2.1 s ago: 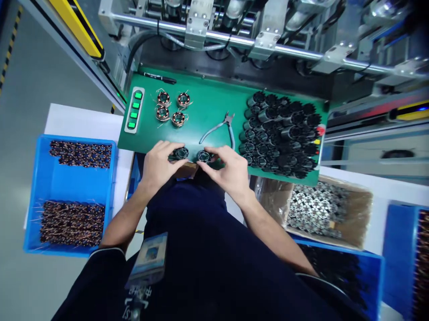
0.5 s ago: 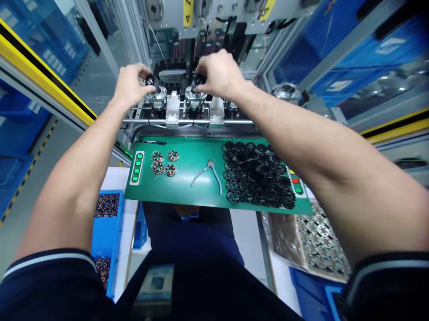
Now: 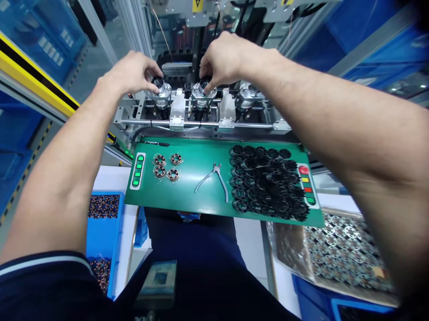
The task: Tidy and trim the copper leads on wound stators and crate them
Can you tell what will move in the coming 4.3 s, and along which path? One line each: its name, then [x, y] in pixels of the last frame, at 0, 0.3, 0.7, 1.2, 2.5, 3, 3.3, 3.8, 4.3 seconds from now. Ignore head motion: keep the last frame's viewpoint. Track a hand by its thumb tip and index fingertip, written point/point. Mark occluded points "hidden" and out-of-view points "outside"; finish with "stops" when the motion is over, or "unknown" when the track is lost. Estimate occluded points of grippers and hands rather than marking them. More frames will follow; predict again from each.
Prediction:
black unwound stator core: hidden hidden hidden hidden [179, 207] [178, 206] [180, 207] [241, 127] [259, 73]
black unwound stator core: hidden hidden hidden hidden [202, 204] [207, 205] [202, 205] [304, 105] [310, 74]
left hand: [159, 102]/[155, 80] [158, 89]/[156, 78] [170, 111]/[162, 84] [244, 171]/[248, 153] [185, 207]/[181, 198] [183, 207]/[175, 192] [184, 208]/[181, 199] [232, 137]/[238, 117] [245, 90]/[252, 71]
right hand: [195, 79]/[207, 75] [197, 71]/[205, 70] [194, 114]/[195, 90] [270, 167]/[267, 151] [199, 211]/[201, 200] [204, 213]/[205, 198] [199, 211]/[200, 201] [292, 123]/[301, 99] [307, 65]/[315, 69]

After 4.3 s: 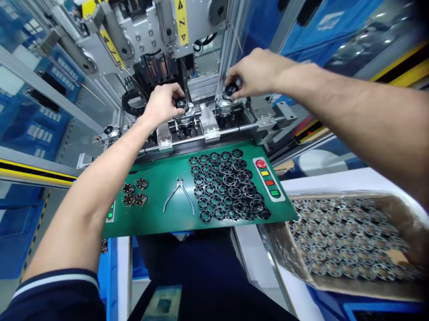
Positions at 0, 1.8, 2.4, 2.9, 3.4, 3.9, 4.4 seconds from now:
black unwound stator core: [181, 104] [180, 118] [180, 118] [180, 118] hidden hidden hidden
black unwound stator core: [231, 89] hidden [225, 105] [225, 105] hidden hidden hidden
copper-wound stator: [129, 200] [129, 200] [131, 203] [152, 260] [180, 280] [188, 254] [186, 264]
left hand: [182, 116]/[181, 102] [128, 174]/[125, 155] [136, 206]/[132, 204] [160, 268]/[134, 256] [183, 291]/[164, 272] [177, 272]/[176, 272] [184, 284]/[179, 261]
right hand: [219, 87]/[233, 86] [193, 116]/[194, 102] [273, 198]/[279, 188] [274, 207]/[281, 196] [178, 284]/[175, 257] [184, 258]/[184, 241] [185, 265]/[181, 237]

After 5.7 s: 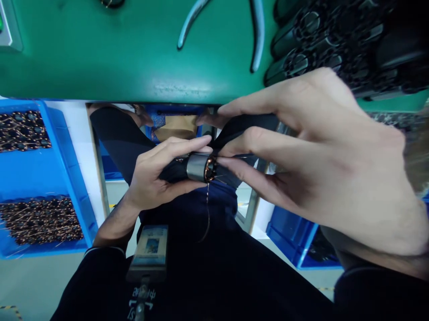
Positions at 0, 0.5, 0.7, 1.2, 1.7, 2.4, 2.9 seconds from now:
copper-wound stator: [200, 168] [194, 159] [196, 160] [203, 172] [218, 173] [215, 173] [224, 170]
left hand: [210, 192]/[212, 145] [208, 177]/[207, 135] [220, 178]/[217, 141] [226, 186]/[218, 157] [239, 179]/[237, 161] [245, 197]/[234, 158] [208, 185]/[195, 224]
right hand: [226, 159]/[229, 159] [266, 140]/[251, 123] [260, 132]/[255, 145] [267, 151]/[256, 124] [246, 179]/[216, 132] [240, 179]/[254, 181] [249, 174]/[264, 187]

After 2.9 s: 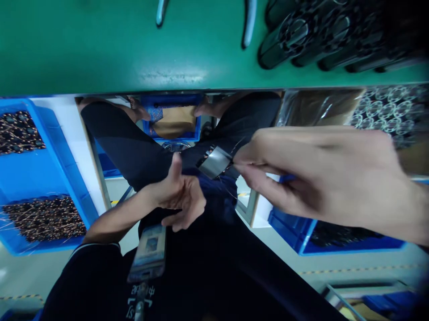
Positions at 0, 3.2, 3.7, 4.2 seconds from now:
copper-wound stator: [214, 162] [192, 165] [203, 168] [201, 164]
left hand: [197, 179]/[190, 219] [218, 172]/[206, 153] [220, 180]/[206, 146] [224, 182]/[199, 146]
right hand: [237, 165]/[253, 178] [249, 141]/[249, 159] [227, 174]/[199, 113] [221, 174]/[243, 168]

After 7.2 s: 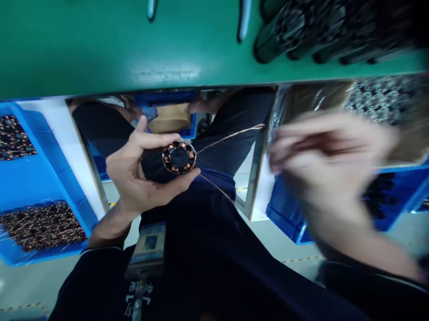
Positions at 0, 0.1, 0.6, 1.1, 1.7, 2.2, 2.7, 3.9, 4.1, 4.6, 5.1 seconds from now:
copper-wound stator: [178, 158] [193, 160] [198, 154] [198, 159] [186, 144] [193, 157] [191, 131] [198, 121] [225, 124] [246, 123] [240, 140]
left hand: [201, 176]/[175, 139] [213, 179]/[193, 141] [200, 165]/[193, 141] [181, 200]/[172, 137] [196, 171]/[177, 130] [195, 176]/[193, 140] [171, 143]/[177, 115] [224, 157]/[190, 122] [222, 149]/[198, 94] [248, 129]/[228, 170] [237, 164]/[220, 184]

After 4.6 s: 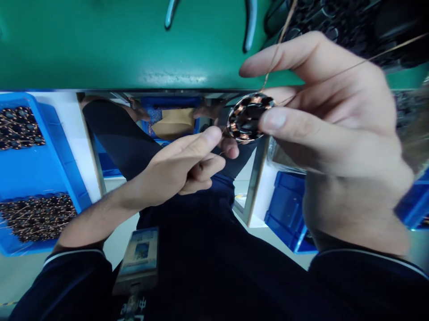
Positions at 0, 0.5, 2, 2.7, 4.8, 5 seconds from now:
copper-wound stator: [249, 118] [243, 132] [242, 151] [260, 166] [9, 3] [9, 3]
copper-wound stator: hidden hidden hidden hidden [165, 148] [188, 144]
left hand: [251, 122]/[230, 164] [239, 155]/[222, 177] [233, 172]/[207, 176] [249, 188]/[246, 198] [189, 166]/[158, 131] [203, 159]/[185, 117]
right hand: [247, 128]/[239, 79] [243, 156]/[243, 86] unknown

